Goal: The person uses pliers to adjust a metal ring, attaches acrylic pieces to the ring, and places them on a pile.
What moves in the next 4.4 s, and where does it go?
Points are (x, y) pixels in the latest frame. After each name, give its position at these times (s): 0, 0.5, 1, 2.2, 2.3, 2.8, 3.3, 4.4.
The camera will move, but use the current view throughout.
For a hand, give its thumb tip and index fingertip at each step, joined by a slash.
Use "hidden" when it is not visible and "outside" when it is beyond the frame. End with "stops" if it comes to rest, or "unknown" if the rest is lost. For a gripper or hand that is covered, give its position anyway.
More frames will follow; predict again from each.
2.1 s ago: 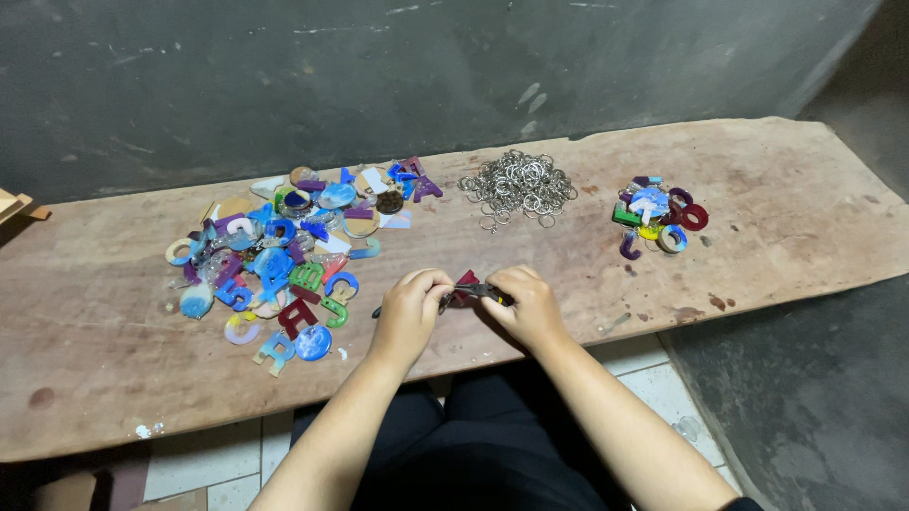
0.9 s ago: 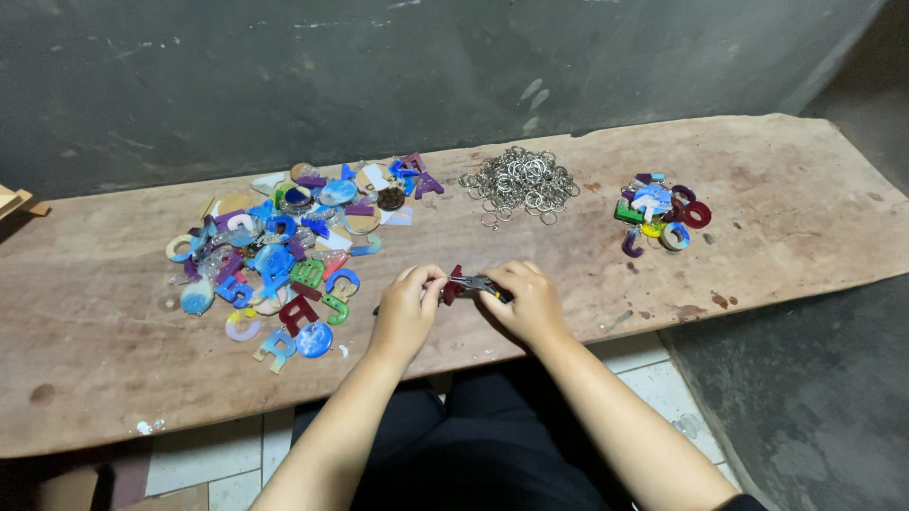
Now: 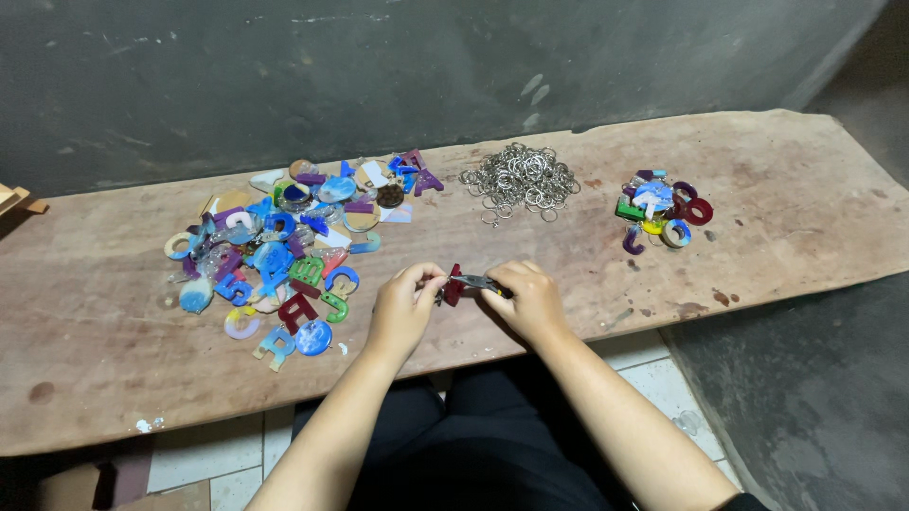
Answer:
dark red acrylic letter with metal ring: (452, 285) (452, 287) (452, 287) (436, 289) (435, 289) (433, 290) (425, 287) (436, 297)
pliers with black and yellow handles: (484, 284) (487, 281) (483, 284) (452, 300) (452, 300) (457, 304) (458, 322) (471, 333)
left hand: (446, 281)/(445, 276) (441, 279)/(438, 271) (439, 281)/(428, 270) (425, 283)/(408, 300) (426, 283)/(409, 303) (430, 285)/(412, 310) (421, 303)/(397, 328) (424, 319)/(387, 348)
right hand: (483, 290)/(484, 278) (485, 288)/(487, 274) (483, 288)/(483, 275) (447, 315)/(447, 336) (448, 315)/(449, 336) (449, 318)/(453, 339) (449, 345)/(454, 329) (477, 342)/(474, 331)

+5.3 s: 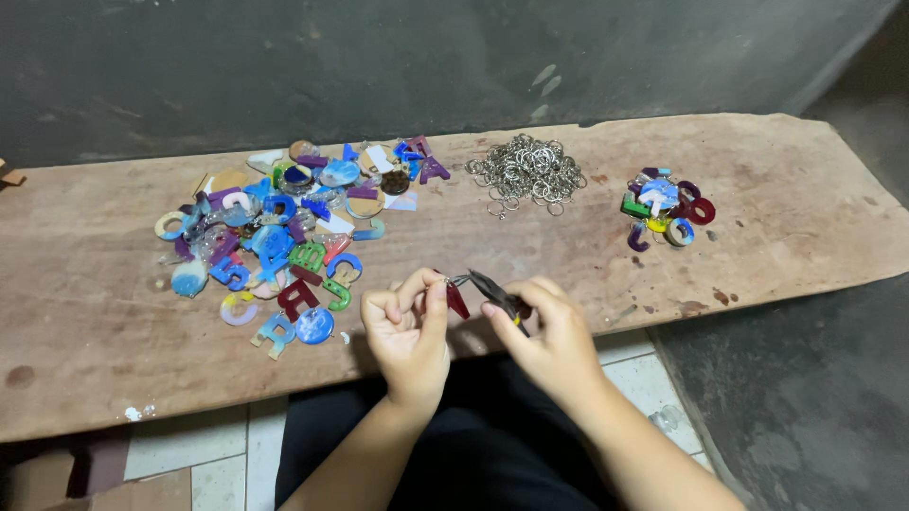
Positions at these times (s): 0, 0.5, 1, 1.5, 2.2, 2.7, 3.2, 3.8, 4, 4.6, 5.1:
dark red acrylic letter with metal ring: (453, 297) (480, 362) (478, 379) (478, 402) (478, 417) (476, 405) (467, 338) (455, 278) (459, 273) (443, 249) (463, 268)
pliers with black and yellow handles: (498, 297) (522, 301) (520, 317) (528, 338) (531, 352) (529, 346) (529, 294) (516, 242) (509, 230) stops
left hand: (439, 285)/(401, 312) (475, 314)/(433, 324) (485, 333)/(446, 336) (496, 359)/(463, 345) (501, 370)/(464, 356) (500, 362)/(459, 352) (496, 301)/(463, 302) (479, 247)/(460, 253) (469, 235)/(455, 242) (474, 248)/(464, 227) (475, 253)/(472, 241)
right hand: (489, 309)/(494, 296) (524, 304)/(516, 284) (519, 313)/(511, 300) (531, 342)/(517, 321) (516, 337)/(528, 320) (515, 330)/(520, 313) (527, 298)/(528, 275) (515, 246)/(519, 229) (512, 236)/(513, 218) (506, 238)/(504, 221) (479, 252)/(472, 240)

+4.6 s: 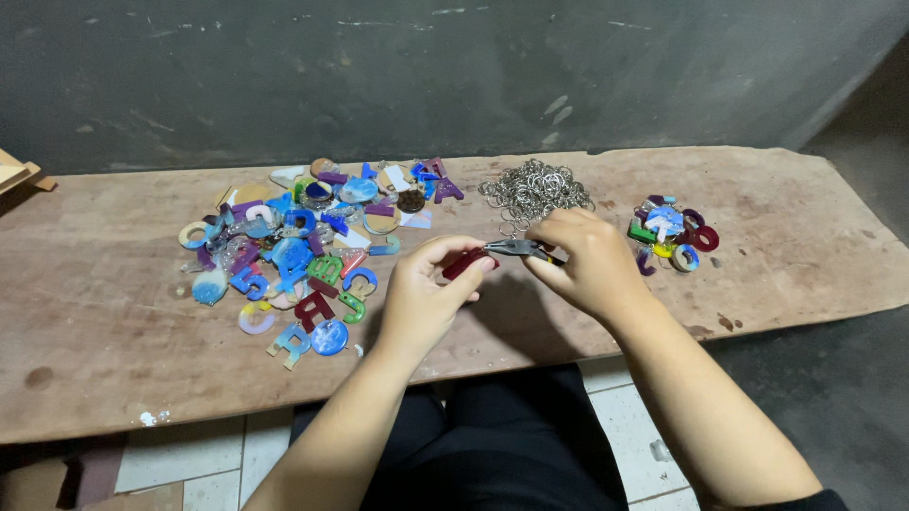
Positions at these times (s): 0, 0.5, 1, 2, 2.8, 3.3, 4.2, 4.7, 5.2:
dark red acrylic letter with metal ring: (464, 264) (488, 280) (491, 309) (505, 347) (498, 349) (472, 304) (523, 299) (670, 211) (678, 210)
pliers with black and yellow handles: (521, 248) (524, 245) (540, 303) (561, 340) (556, 343) (551, 304) (544, 272) (689, 193) (597, 200)
left hand: (495, 264)/(486, 244) (496, 269)/(492, 257) (507, 316)/(509, 305) (531, 366)/(523, 380) (527, 371)/(515, 388) (483, 307)/(483, 293) (446, 321)/(437, 307) (354, 350)/(349, 337) (352, 359)/(343, 340)
right hand: (524, 256)/(523, 240) (500, 268)/(493, 257) (541, 302)/(527, 282) (566, 321)/(548, 311) (553, 325)/(540, 312) (521, 320)/(517, 309) (532, 288)/(528, 283) (680, 208)/(686, 198) (582, 219)/(582, 192)

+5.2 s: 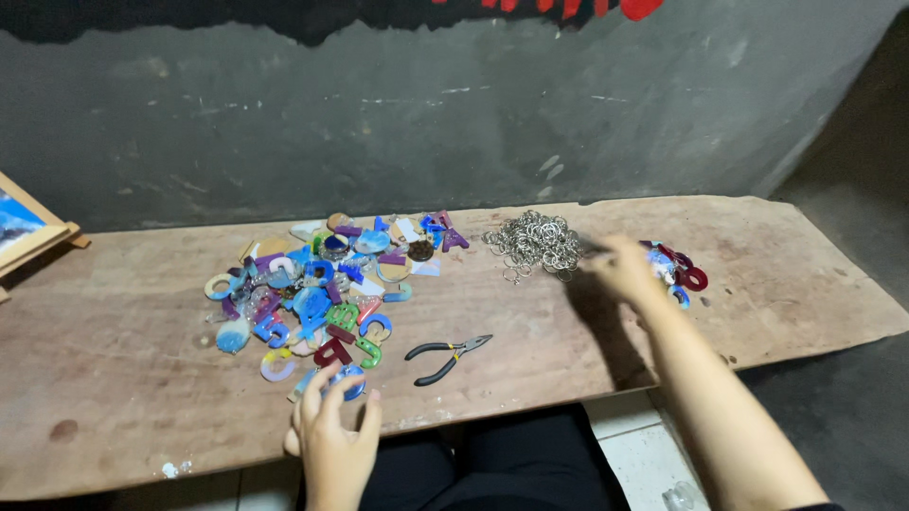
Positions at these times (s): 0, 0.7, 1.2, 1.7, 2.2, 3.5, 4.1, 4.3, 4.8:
pliers with black and yellow handles: (594, 247) (507, 247) (509, 271) (515, 285) (517, 295) (507, 361) (517, 370) stops
metal key ring with chain: (511, 274) (507, 260) (495, 299) (499, 313) (498, 323) (469, 359) (477, 371) stops
left hand: (376, 401)/(368, 382) (372, 393)/(375, 386) (484, 316)/(483, 295) (477, 335)/(487, 324) (479, 348)/(487, 337) (458, 361)/(440, 373) (466, 367)/(446, 380) (470, 370)/(459, 374) (469, 369)/(451, 352)
right hand: (581, 265)/(580, 240) (512, 263)/(517, 272) (501, 291)/(517, 299) (509, 302)/(521, 312) (509, 312)/(519, 321) (516, 370)/(504, 349) (523, 380)/(515, 363) (522, 378)/(517, 367) (515, 378)/(507, 372)

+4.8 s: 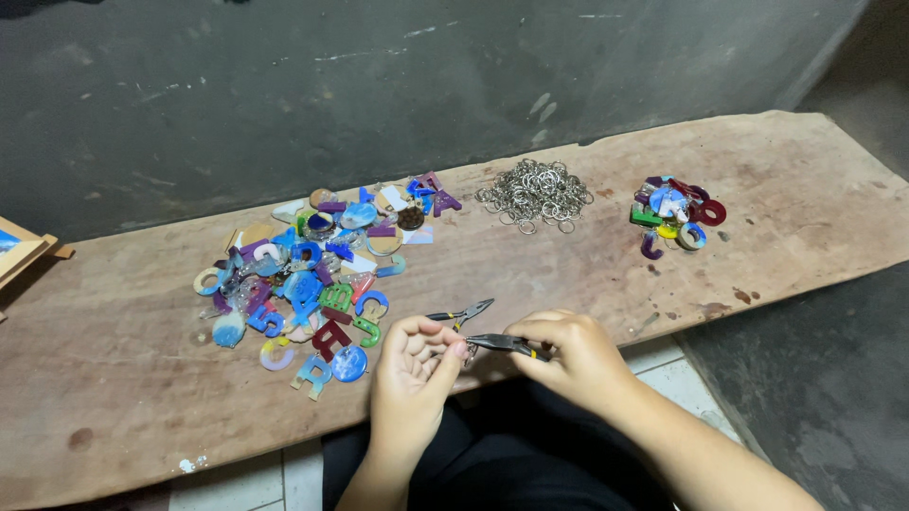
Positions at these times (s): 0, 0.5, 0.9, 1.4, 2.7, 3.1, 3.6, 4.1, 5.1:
pliers with black and yellow handles: (508, 343) (501, 341) (505, 267) (497, 249) (503, 262) (503, 265) (501, 269) (500, 271) (494, 275)
pliers with black and yellow handles: (457, 315) (457, 315) (457, 315) (454, 323) (452, 280) (441, 283) (442, 282) (439, 285) (432, 288)
metal key ring with chain: (469, 351) (463, 349) (476, 263) (465, 258) (481, 261) (478, 266) (475, 267) (467, 275) (469, 280)
left hand: (460, 348)/(439, 333) (454, 347)/(435, 338) (414, 366)/(427, 360) (454, 350)/(429, 343) (458, 309)/(437, 319) (440, 310)/(422, 323) (440, 311)/(422, 323) (433, 314)/(418, 325) (425, 316)/(402, 325)
right hand: (511, 351)/(501, 346) (507, 351)/(497, 341) (512, 277)/(507, 265) (500, 260)/(496, 252) (508, 270)/(505, 259) (506, 272)/(502, 261) (501, 276)/(499, 263) (501, 277)/(499, 264) (497, 283)/(495, 269)

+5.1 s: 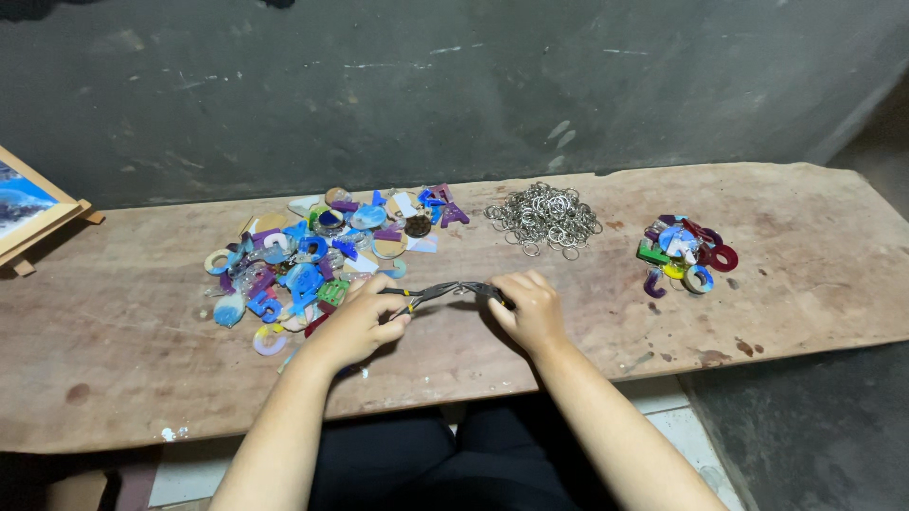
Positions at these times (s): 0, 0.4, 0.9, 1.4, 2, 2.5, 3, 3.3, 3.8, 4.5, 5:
left hand: (410, 321)/(387, 327) (409, 325)/(384, 331) (406, 326)/(383, 331) (408, 327)/(383, 331) (409, 327)/(408, 300) (418, 327)/(421, 304) (411, 329)/(416, 305) (408, 327)/(415, 306) (411, 325)/(417, 300) (421, 312)/(411, 310) (419, 313)/(407, 314)

